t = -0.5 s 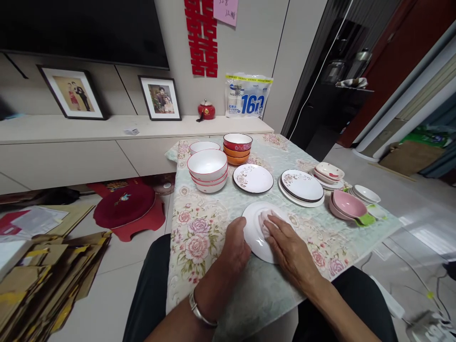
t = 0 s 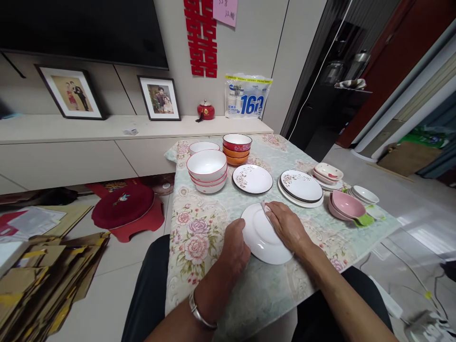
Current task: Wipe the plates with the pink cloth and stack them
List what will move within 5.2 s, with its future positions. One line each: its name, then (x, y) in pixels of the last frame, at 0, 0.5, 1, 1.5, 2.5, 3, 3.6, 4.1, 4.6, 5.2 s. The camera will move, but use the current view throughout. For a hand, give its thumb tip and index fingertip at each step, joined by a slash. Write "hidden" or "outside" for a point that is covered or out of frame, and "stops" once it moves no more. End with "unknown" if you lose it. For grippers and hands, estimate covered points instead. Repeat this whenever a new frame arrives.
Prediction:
pink cloth: (268, 209) (283, 227) (246, 214) (268, 231) (279, 227) (248, 212) (259, 204) (267, 213) (243, 234) (269, 209)
right hand: (269, 212)/(263, 205) (284, 230)/(281, 217) (248, 221)/(243, 213) (272, 245)/(265, 225) (278, 237)/(281, 220) (252, 218)/(249, 206) (261, 212)/(258, 200) (270, 219)/(265, 207) (249, 241)/(237, 227) (269, 212)/(267, 202)

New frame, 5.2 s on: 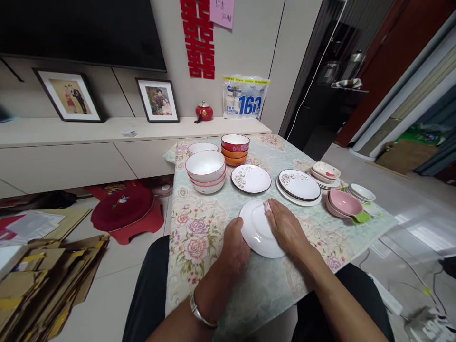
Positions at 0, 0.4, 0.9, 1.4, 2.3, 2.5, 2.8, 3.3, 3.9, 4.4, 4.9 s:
pink cloth: (268, 208) (254, 232) (288, 220) (308, 232) (261, 258) (263, 238) (267, 220) (242, 224) (261, 204) (241, 226) (261, 222)
white floral plate with dark rim: (265, 229) (266, 229) (268, 229) (276, 227) (267, 231) stops
left hand: (246, 217)/(246, 216) (248, 218)/(247, 218) (246, 216)/(246, 216) (251, 214)/(251, 215) (243, 211)/(256, 210) (243, 209)/(257, 207) (241, 210)/(255, 209) (239, 209)/(251, 210) (239, 208)/(255, 206) (231, 207)/(251, 209) (245, 207)/(258, 208)
right hand: (268, 212)/(265, 202) (258, 240)/(250, 222) (287, 217)/(286, 206) (298, 223)/(296, 213) (264, 259)/(255, 238) (268, 241)/(262, 225) (271, 218)/(266, 214) (243, 220)/(237, 215) (266, 208)/(262, 208) (246, 236)/(234, 230) (270, 228)/(259, 216)

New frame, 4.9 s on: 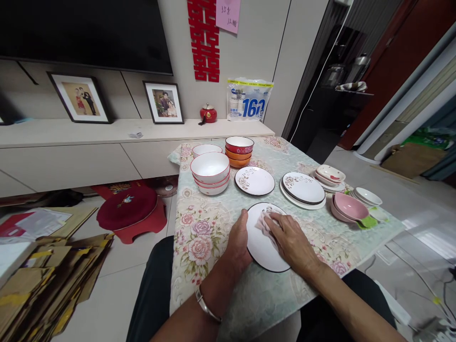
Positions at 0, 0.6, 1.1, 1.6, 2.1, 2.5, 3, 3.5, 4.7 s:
pink cloth: (265, 224) (283, 230) (268, 262) (254, 228) (263, 234) (250, 210) (253, 253) (271, 251) (254, 220)
left hand: (249, 209)/(262, 210) (248, 211)/(251, 211) (247, 211)/(251, 209) (242, 209)/(251, 202) (244, 208)/(254, 203) (240, 207)/(259, 205) (236, 207)/(257, 206) (249, 210)/(262, 207) (249, 212)/(256, 208)
right hand: (274, 231)/(263, 219) (287, 231)/(287, 220) (271, 270)/(267, 252) (254, 228)/(250, 215) (267, 233)/(265, 228) (252, 209)/(250, 204) (253, 251)/(240, 245) (270, 252)/(257, 247) (258, 218)/(255, 217)

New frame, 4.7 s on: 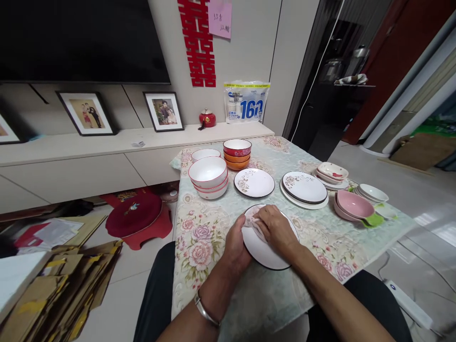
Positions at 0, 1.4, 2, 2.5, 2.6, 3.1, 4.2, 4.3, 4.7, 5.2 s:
pink cloth: (254, 222) (256, 219) (255, 231) (284, 238) (272, 225) (280, 266) (304, 239) (308, 240) (290, 252) (290, 252)
white floral plate with dark rim: (270, 237) (272, 238) (272, 240) (272, 239) (271, 238) (270, 238) (262, 229) (260, 227) (260, 225) (271, 220)
left hand: (249, 215)/(256, 210) (246, 213)/(256, 213) (246, 214)/(256, 213) (247, 214)/(252, 211) (247, 214)/(253, 211) (249, 217)/(251, 213) (243, 214)/(238, 206) (240, 214)/(236, 206) (239, 213)/(236, 204) (237, 209)/(246, 200)
right hand: (259, 220)/(256, 220) (259, 219)/(258, 222) (254, 225)/(250, 225) (281, 223)/(280, 225) (275, 218)/(273, 220) (275, 252)/(266, 257) (293, 225)/(289, 232) (292, 228)/(287, 233) (288, 210)/(290, 224) (290, 214)/(288, 217)

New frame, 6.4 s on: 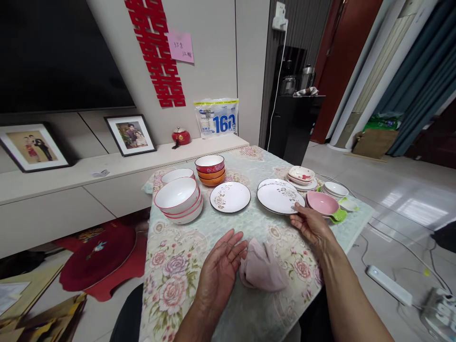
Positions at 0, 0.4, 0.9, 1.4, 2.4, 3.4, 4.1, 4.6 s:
pink cloth: (262, 267) (262, 267) (262, 267) (262, 267) (262, 267) (258, 273) (268, 237) (266, 243)
white floral plate with dark rim: (230, 197) (230, 197) (230, 197) (230, 197) (229, 197) (223, 237) (239, 249) (242, 252)
left hand: (227, 242)/(233, 231) (229, 243)/(235, 232) (229, 243)/(236, 234) (231, 243)/(236, 234) (238, 240)/(238, 234) (217, 241)/(214, 228) (236, 257)/(231, 231) (238, 260)/(236, 235)
right hand: (291, 203)/(295, 206) (290, 207)/(295, 209) (287, 204)/(290, 210) (281, 205)/(288, 215) (244, 203)/(248, 208) (258, 278)/(249, 261) (269, 223)/(268, 220) (260, 235)/(255, 234)

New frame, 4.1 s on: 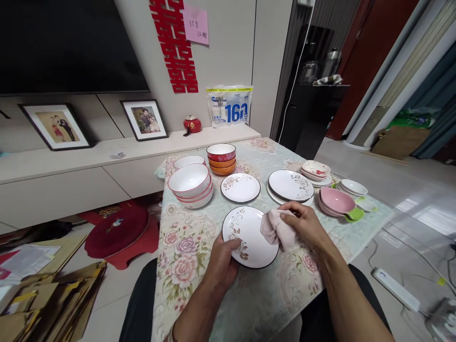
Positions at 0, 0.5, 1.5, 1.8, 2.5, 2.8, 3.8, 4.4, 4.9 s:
pink cloth: (279, 228) (276, 235) (265, 237) (248, 233) (261, 249) (262, 248) (230, 232) (262, 216) (234, 242)
left hand: (245, 244)/(240, 220) (247, 247)/(245, 224) (246, 239)/(241, 221) (246, 234)/(243, 220) (240, 227)/(242, 219) (240, 227)/(242, 220) (252, 242)/(244, 228) (242, 224)/(244, 220) (223, 220)/(247, 218)
right hand: (280, 215)/(279, 212) (269, 226)/(264, 224) (262, 227)/(254, 226) (251, 227)/(244, 227) (260, 235)/(252, 236) (257, 233)/(251, 234) (229, 225)/(220, 226) (265, 216)/(263, 219) (230, 236)/(222, 237)

